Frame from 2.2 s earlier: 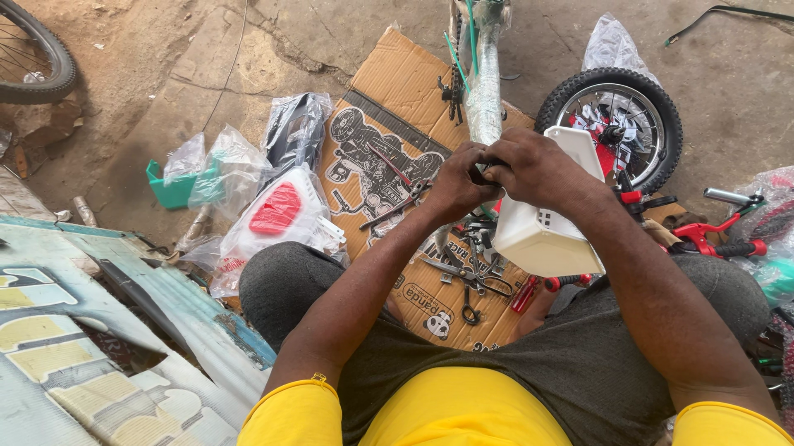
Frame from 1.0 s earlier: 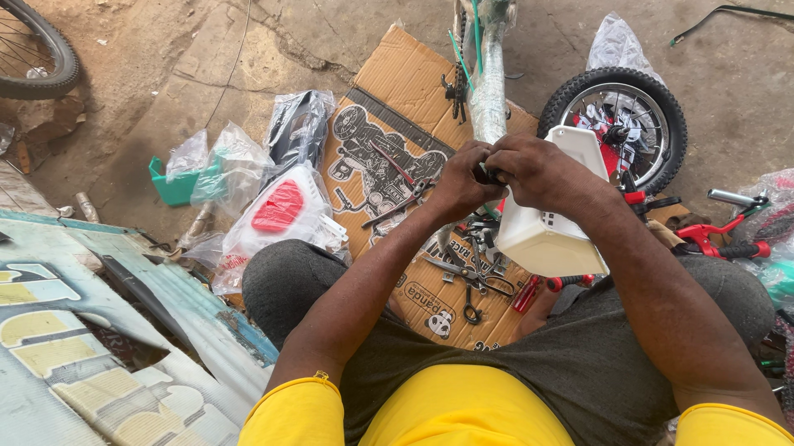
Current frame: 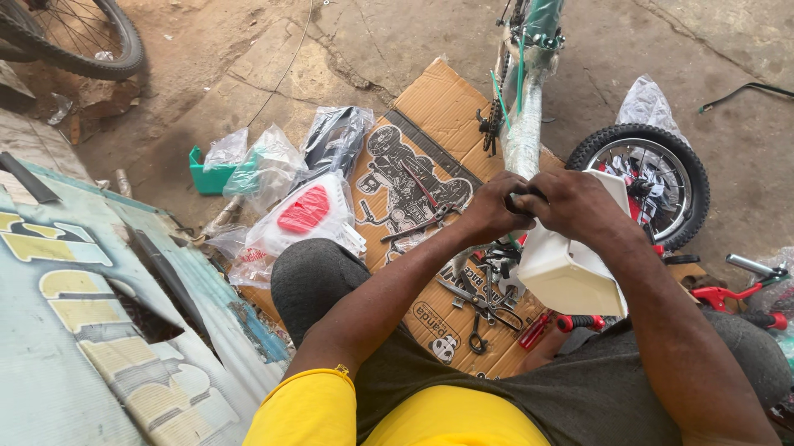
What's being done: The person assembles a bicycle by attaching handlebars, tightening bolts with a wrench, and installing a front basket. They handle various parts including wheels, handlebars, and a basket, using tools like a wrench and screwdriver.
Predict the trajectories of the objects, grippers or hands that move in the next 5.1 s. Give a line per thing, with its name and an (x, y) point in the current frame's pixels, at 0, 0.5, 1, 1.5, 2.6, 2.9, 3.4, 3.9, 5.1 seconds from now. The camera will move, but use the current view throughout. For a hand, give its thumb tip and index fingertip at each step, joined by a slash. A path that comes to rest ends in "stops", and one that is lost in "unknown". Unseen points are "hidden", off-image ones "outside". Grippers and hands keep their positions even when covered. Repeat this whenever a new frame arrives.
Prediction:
right hand: (521, 204)/(536, 197) (530, 210)/(521, 200) (526, 212)/(533, 191) (533, 217)/(518, 189) (531, 210)/(515, 199) (532, 211)/(518, 198) (521, 209)/(522, 192) (520, 211)/(531, 196) (528, 210)/(546, 200)

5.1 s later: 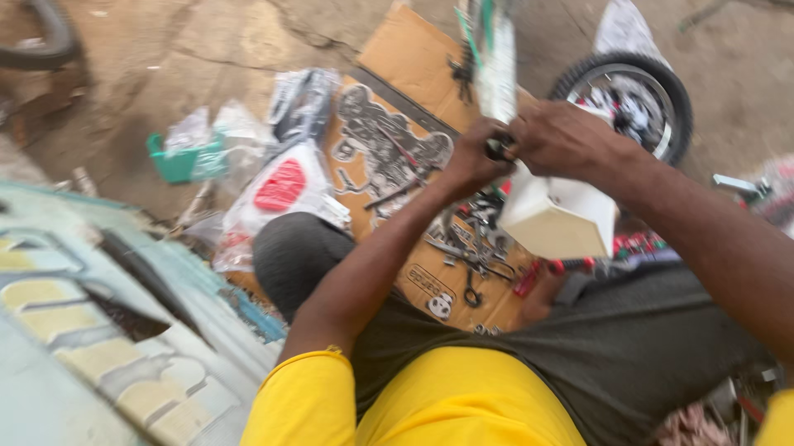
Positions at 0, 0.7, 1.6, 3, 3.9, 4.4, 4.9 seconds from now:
right hand: (506, 153)/(525, 140) (499, 141)/(524, 135) (506, 150)/(512, 134) (492, 157)/(514, 145) (497, 148)/(507, 144) (493, 141)/(490, 124) (494, 138)/(503, 131)

